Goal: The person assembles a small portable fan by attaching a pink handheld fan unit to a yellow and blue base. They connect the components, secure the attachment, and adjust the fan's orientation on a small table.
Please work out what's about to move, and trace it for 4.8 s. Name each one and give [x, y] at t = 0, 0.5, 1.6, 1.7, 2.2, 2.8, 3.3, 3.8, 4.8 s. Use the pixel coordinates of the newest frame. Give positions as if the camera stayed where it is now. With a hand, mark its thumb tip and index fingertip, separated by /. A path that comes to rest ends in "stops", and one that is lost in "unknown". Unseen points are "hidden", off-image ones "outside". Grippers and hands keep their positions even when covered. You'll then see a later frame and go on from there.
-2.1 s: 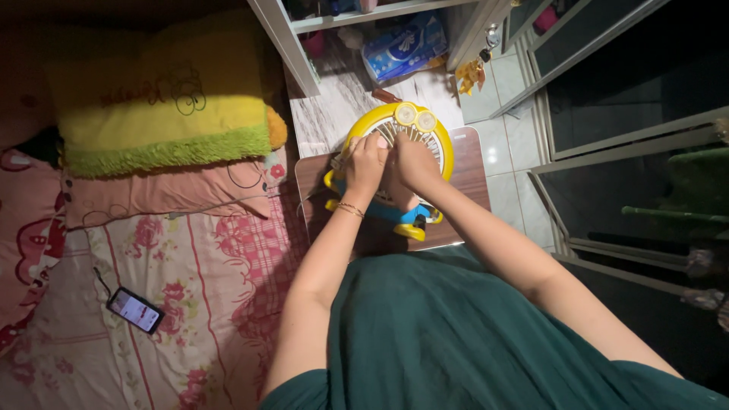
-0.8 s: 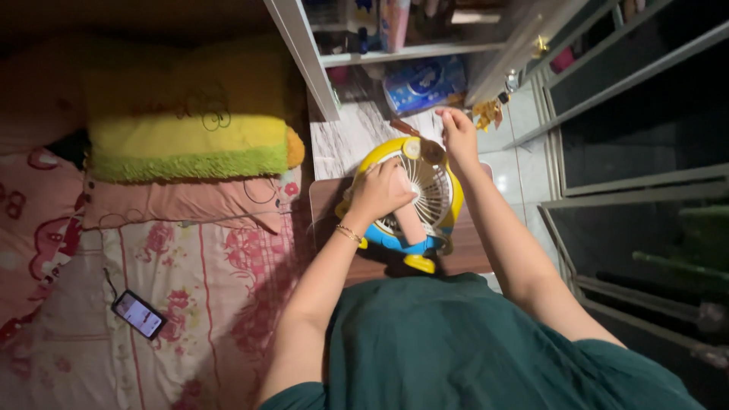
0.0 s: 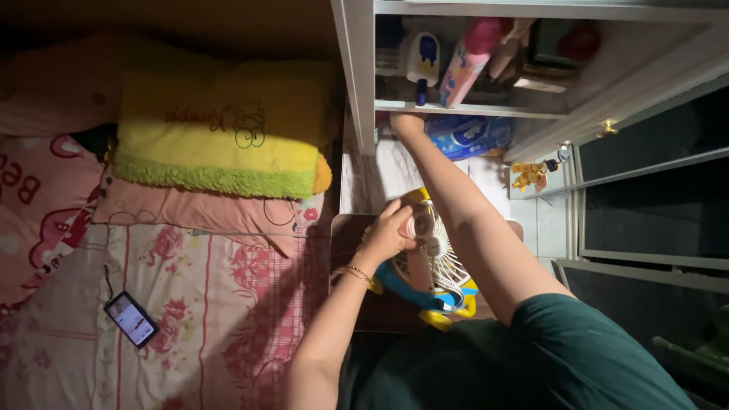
yellow and blue desk fan: [427, 260] [436, 246] [447, 250] [448, 251] [451, 251] [440, 243] [476, 214] [517, 219] [486, 225]
pink handheld fan: [415, 251] [420, 237] [414, 245] [410, 244] [400, 247] [378, 269] [379, 245] [397, 243] [412, 239]
left hand: [416, 247]/[410, 208] [426, 243]/[423, 202] [419, 246]/[409, 213] [417, 244]/[406, 211] [406, 245]/[397, 216] [383, 266]/[369, 236] [377, 243]/[371, 206] [396, 245]/[398, 191] [416, 237]/[410, 200]
right hand: [392, 98]/[396, 98] [411, 120]/[413, 116] [508, 214]/[492, 218] [513, 223]/[496, 226] [490, 258]/[489, 249] [481, 243]/[484, 223] [519, 239]/[539, 213] [557, 242]/[586, 218] [512, 241]/[529, 205]

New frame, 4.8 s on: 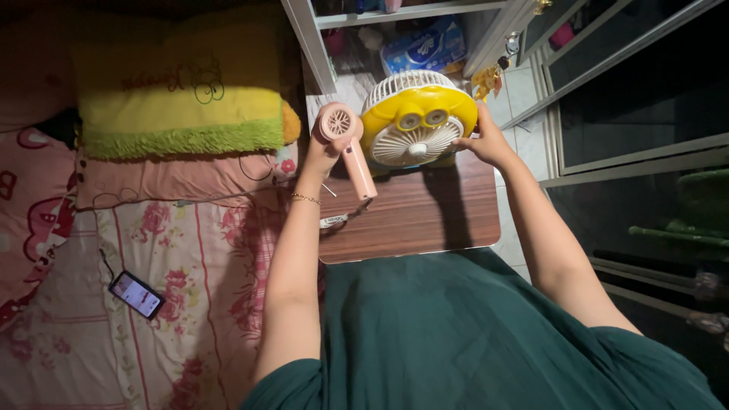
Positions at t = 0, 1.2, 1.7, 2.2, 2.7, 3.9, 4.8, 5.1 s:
yellow and blue desk fan: [418, 123] [402, 128] stops
pink handheld fan: [347, 143] [354, 137] [355, 138] [397, 107] [421, 104] [407, 116] stops
white cotton swab: [329, 190] hidden hidden [478, 81] [487, 62] [442, 89] [427, 94] [428, 89]
left hand: [348, 138]/[342, 107] [363, 136]/[345, 95] [364, 138]/[340, 97] [404, 93]/[389, 59] [438, 107]/[419, 59] [423, 109]/[403, 72] [428, 110]/[406, 70] [429, 106]/[406, 70]
right hand: [453, 142]/[464, 105] [323, 204]/[309, 187] [342, 168]/[335, 144] [458, 90]/[448, 83] [470, 74]/[483, 60] [437, 92]/[440, 87] [428, 104]/[428, 100] [428, 95]/[433, 92]

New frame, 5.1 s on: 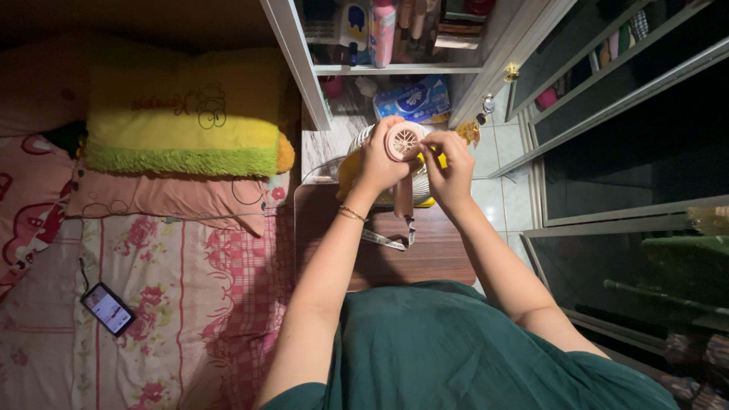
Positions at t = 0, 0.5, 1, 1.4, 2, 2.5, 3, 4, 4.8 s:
right hand: [421, 146]/[425, 143] [416, 154]/[424, 152] [412, 161]/[418, 157] [411, 160]/[416, 156] [417, 149]/[425, 149] [419, 150]/[426, 151] [418, 149]/[423, 152] [416, 147]/[422, 150] [420, 149]/[431, 151]

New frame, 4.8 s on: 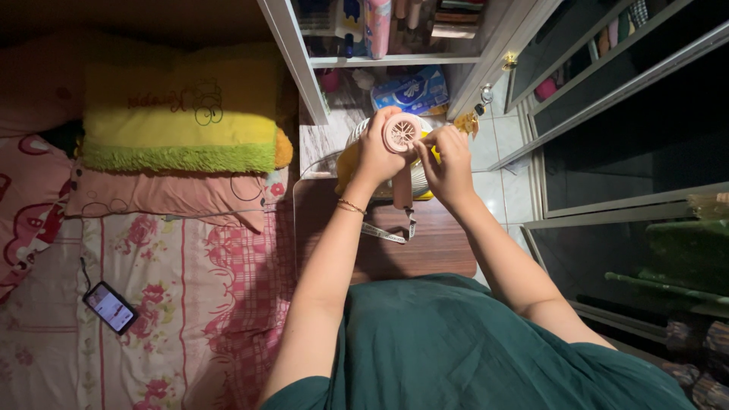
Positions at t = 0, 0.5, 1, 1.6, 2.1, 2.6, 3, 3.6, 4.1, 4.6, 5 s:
white cotton swab: [413, 141] [414, 142] [416, 142] [428, 141] [416, 141] [430, 138] [436, 146] [436, 134] [424, 184] [417, 213] [418, 219]
right hand: [415, 143]/[426, 145] [417, 143]/[427, 145] [418, 141]/[429, 143] [420, 138]/[427, 141] [414, 141]/[422, 146] [422, 139]/[423, 141] [428, 143]/[434, 146] [430, 132]/[437, 136] [461, 162]/[459, 169] [416, 217]/[411, 211] [451, 214]/[442, 211]

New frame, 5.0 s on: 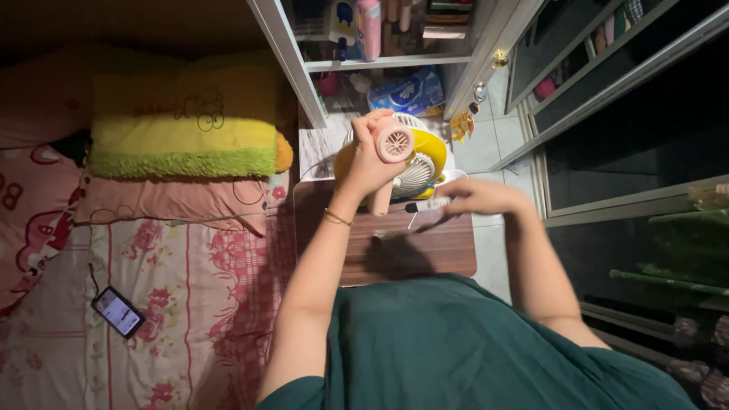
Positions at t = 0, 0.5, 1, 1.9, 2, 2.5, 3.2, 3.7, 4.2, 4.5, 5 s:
yellow and blue desk fan: [401, 163] [401, 163] [401, 163] [401, 163] [401, 163] [401, 163] [326, 105] [318, 81] [312, 62] [336, 96] [385, 167]
pink handheld fan: [390, 159] [418, 178] [400, 127] [430, 181] [432, 174] [369, 138] [330, 79] [348, 93] [337, 88] [335, 116] [335, 116]
left hand: [408, 155]/[378, 118] [421, 186]/[417, 140] [396, 147]/[371, 97] [421, 198]/[441, 195] [416, 194]/[437, 185] [371, 119]/[372, 112] [345, 88]/[335, 69] [356, 105]/[352, 99] [360, 96]/[351, 94] [356, 125]/[354, 103] [374, 197]/[354, 171]
right hand: [444, 212]/[436, 209] [438, 133]/[437, 130] [408, 147]/[393, 151] [435, 159]/[415, 157] [433, 157]/[414, 149] [377, 140]/[377, 108] [387, 160]/[404, 123] [383, 162]/[393, 126] [386, 150]/[392, 113] [400, 135]/[400, 109] [434, 174]/[431, 168]

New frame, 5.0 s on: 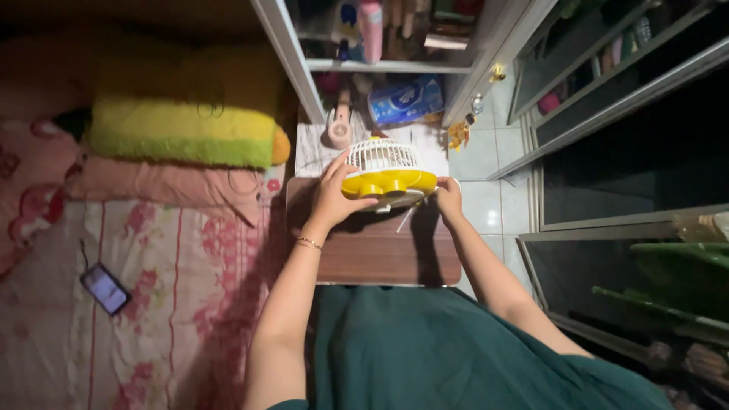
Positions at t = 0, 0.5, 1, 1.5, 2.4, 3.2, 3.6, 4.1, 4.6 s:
yellow and blue desk fan: [384, 179] [370, 194] [368, 217] [372, 197] [362, 211] [364, 193] [363, 190] [365, 189] [361, 194]
left hand: [373, 201]/[356, 174] [351, 208]/[328, 191] [359, 183]/[349, 172] [368, 163]/[368, 155] [391, 203]/[372, 176] [387, 199]/[378, 186] stops
right hand: [435, 182]/[432, 176] [414, 218]/[411, 211] [438, 216]/[441, 214] [432, 180]/[435, 178] [419, 192]/[427, 176] [418, 187]/[424, 173] [417, 187]/[423, 173] [417, 188]/[422, 172] [392, 193]/[385, 180]

